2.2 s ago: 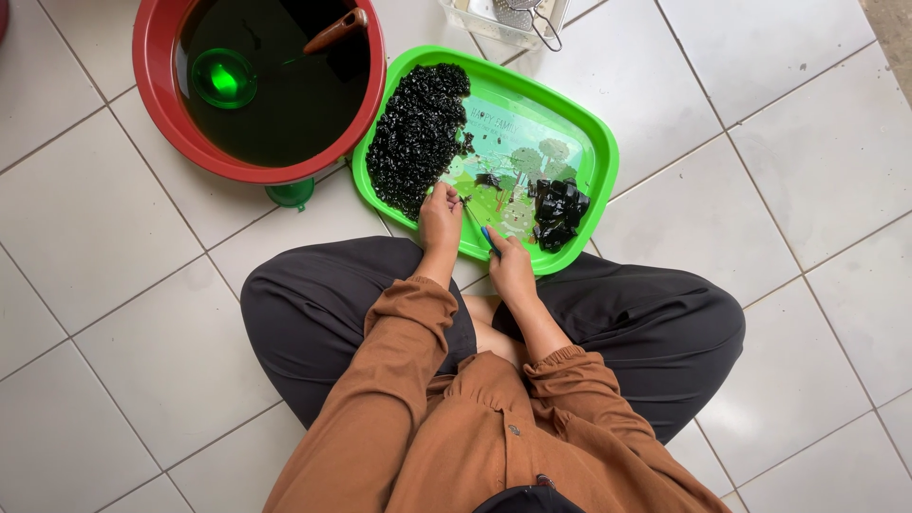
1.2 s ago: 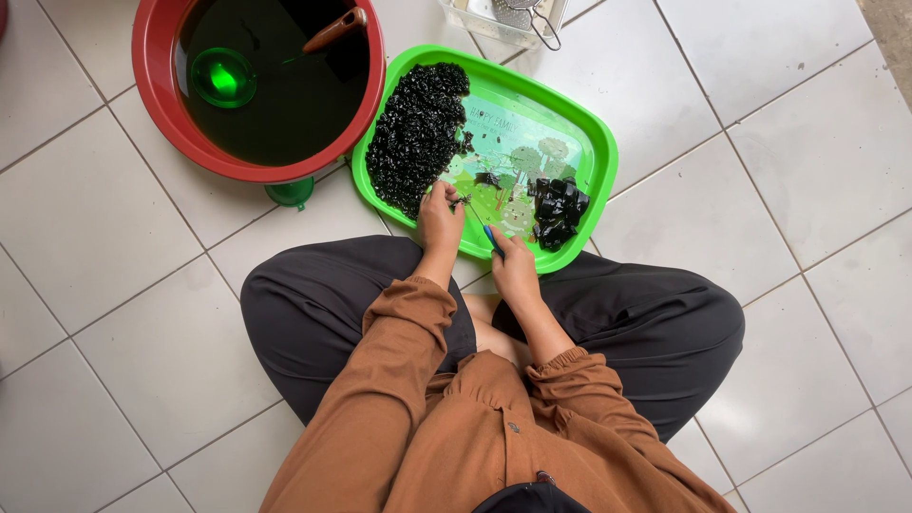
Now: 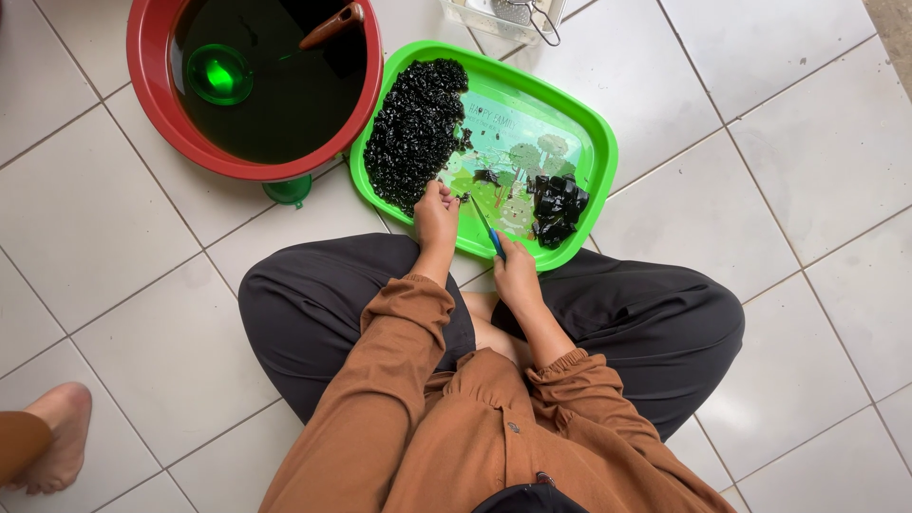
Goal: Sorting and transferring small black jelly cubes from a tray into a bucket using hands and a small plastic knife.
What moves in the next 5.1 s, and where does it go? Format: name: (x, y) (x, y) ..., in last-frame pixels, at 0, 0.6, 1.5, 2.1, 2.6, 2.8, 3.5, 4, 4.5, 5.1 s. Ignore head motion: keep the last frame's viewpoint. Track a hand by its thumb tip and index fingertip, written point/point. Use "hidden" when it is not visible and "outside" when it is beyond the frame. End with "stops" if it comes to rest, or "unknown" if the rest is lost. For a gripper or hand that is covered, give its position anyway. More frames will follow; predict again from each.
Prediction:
left hand: (455, 202)/(447, 195) (453, 204)/(446, 200) (449, 206)/(449, 197) (453, 205)/(453, 199) (453, 204)/(452, 201) (452, 204)/(452, 201) (450, 205)/(451, 199) (448, 205)/(443, 194) (455, 201)/(457, 190) (464, 195)/(468, 187)
right hand: (498, 257)/(498, 230) (478, 257)/(479, 227) (494, 259)/(487, 228) (491, 251)/(484, 220) (493, 254)/(484, 224) (496, 255)/(489, 225) (492, 257)/(486, 226) (485, 251)/(478, 223) (498, 255)/(495, 225) (503, 254)/(499, 224)

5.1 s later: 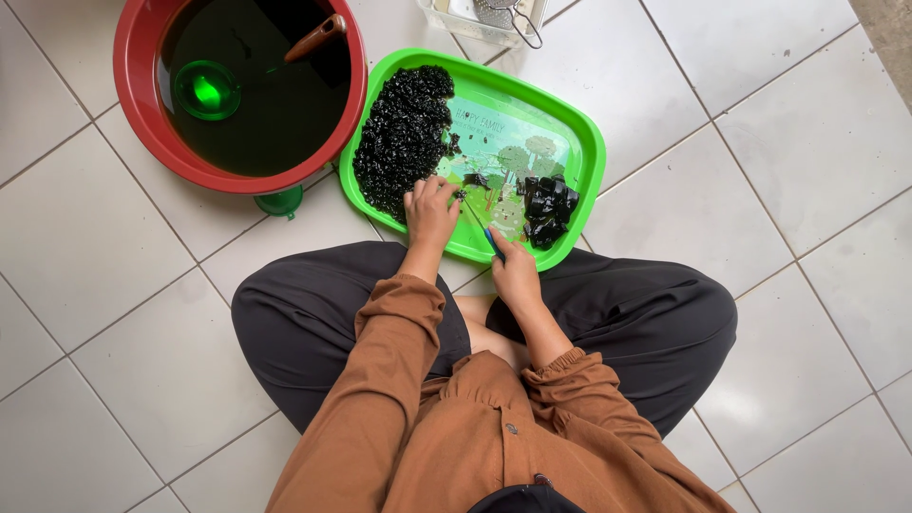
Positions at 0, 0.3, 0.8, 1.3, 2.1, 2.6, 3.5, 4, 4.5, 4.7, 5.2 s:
small knife with blue handle: (486, 231) (485, 232) (480, 230) (479, 237) (472, 232) (475, 232) (469, 229) (482, 238) (527, 223) (530, 219) (491, 220)
thin piece of black jelly: (457, 194) (459, 197) (447, 202) (446, 204) (440, 207) (445, 207) (434, 192) hidden hidden hidden hidden
left hand: (455, 200)/(458, 192) (456, 204)/(456, 197) (448, 207)/(445, 199) (448, 208)/(443, 203) (445, 211)/(443, 205) (450, 208)/(447, 203) (426, 192)/(430, 184) (469, 187)/(483, 173) (484, 186)/(484, 181) (480, 185)/(478, 182) (457, 184)/(455, 179)
right hand: (495, 258)/(490, 228) (495, 258)/(490, 228) (489, 256)/(483, 226) (489, 262)/(484, 232) (483, 256)/(475, 228) (486, 257)/(481, 228) (479, 252)/(474, 223) (492, 265)/(489, 240) (540, 253)/(536, 230) (543, 249)/(538, 225) (505, 245)/(500, 223)

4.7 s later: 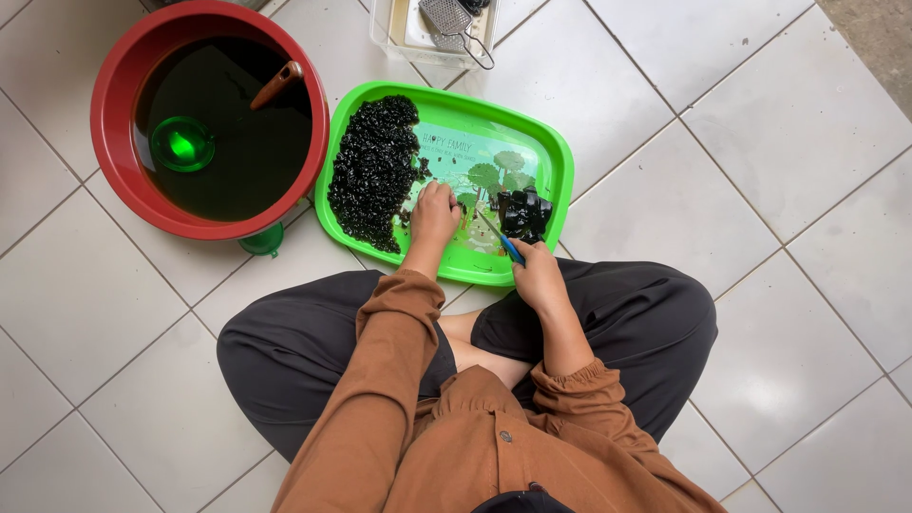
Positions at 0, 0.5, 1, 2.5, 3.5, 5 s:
small knife with blue handle: (502, 237) (466, 241) (473, 232) (467, 248) (459, 244) (458, 246)
small slice of black jelly: (460, 208) (448, 208) (441, 213) (434, 221) stops
left hand: (452, 208)/(449, 205) (427, 209)/(426, 205) (436, 220)/(432, 216) (437, 224)/(430, 222) (432, 224)/(428, 221) (429, 226)/(426, 223)
right hand: (517, 266)/(511, 242) (481, 264)/(474, 243) (483, 256)/(479, 229) (486, 274)/(474, 247) (472, 267)/(461, 240) (471, 271)/(462, 242)

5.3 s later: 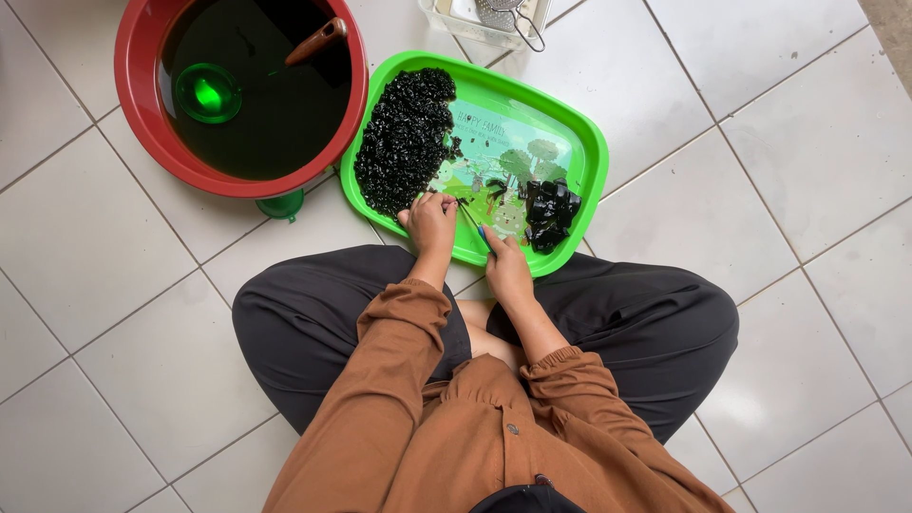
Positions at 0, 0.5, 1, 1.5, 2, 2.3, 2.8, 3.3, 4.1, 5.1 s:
small knife with blue handle: (480, 228) (478, 227) (474, 228) (494, 223) (528, 203) (529, 215) (494, 222) (482, 218) (486, 219) (488, 223)
small slice of black jelly: (455, 202) (452, 202) (454, 200) (495, 188) (495, 188) (499, 194) (461, 190) stops
left hand: (454, 206)/(451, 203) (452, 207)/(448, 204) (450, 204)/(446, 201) (454, 197)/(458, 189) (458, 191)/(468, 184) (490, 195)/(491, 194) (462, 196)/(464, 187) (458, 208)/(455, 203) (462, 203)/(458, 184) (464, 202)/(457, 200)
right hand: (490, 255)/(484, 227) (487, 251)/(481, 223) (484, 252)/(478, 223) (501, 250)/(500, 224) (527, 229)/(529, 213) (522, 234)/(524, 224) (496, 238)/(497, 235) (483, 229)/(488, 228) (486, 227)/(495, 233) (490, 235)/(498, 237)

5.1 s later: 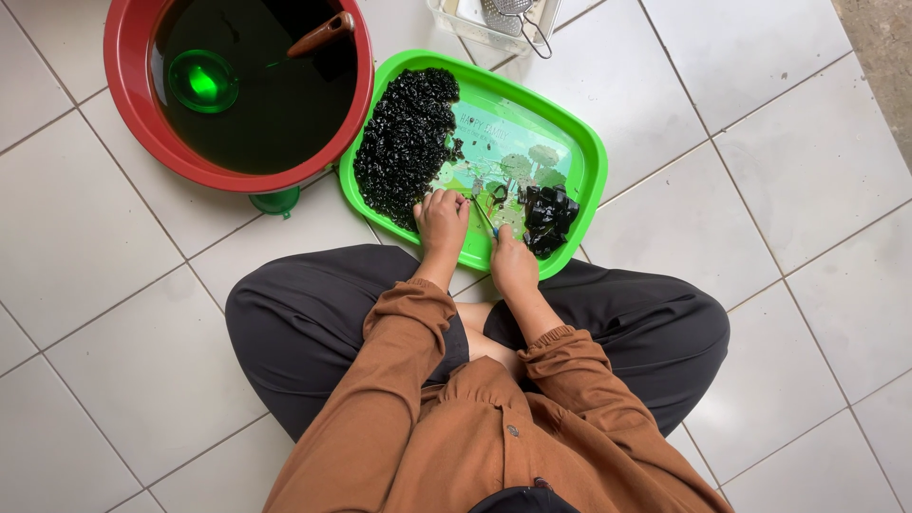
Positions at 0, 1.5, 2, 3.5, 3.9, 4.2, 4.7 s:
small knife with blue handle: (492, 228) (485, 231) (484, 232) (486, 186) (481, 152) (565, 191) (556, 221)
small slice of black jelly: (466, 200) (461, 202) (459, 202) hidden hidden (504, 189) (486, 205)
left hand: (467, 205)/(460, 204) (463, 209)/(459, 205) (459, 208)/(457, 205) (401, 184)/(401, 169) (429, 187)/(431, 170) (495, 205)/(505, 194) (471, 214)/(478, 197)
right hand: (493, 240)/(501, 242) (486, 242)/(494, 244) (485, 243)/(492, 247) (505, 197)/(501, 200) (499, 154)/(490, 148) (582, 201)/(576, 189) (568, 236)/(564, 219)

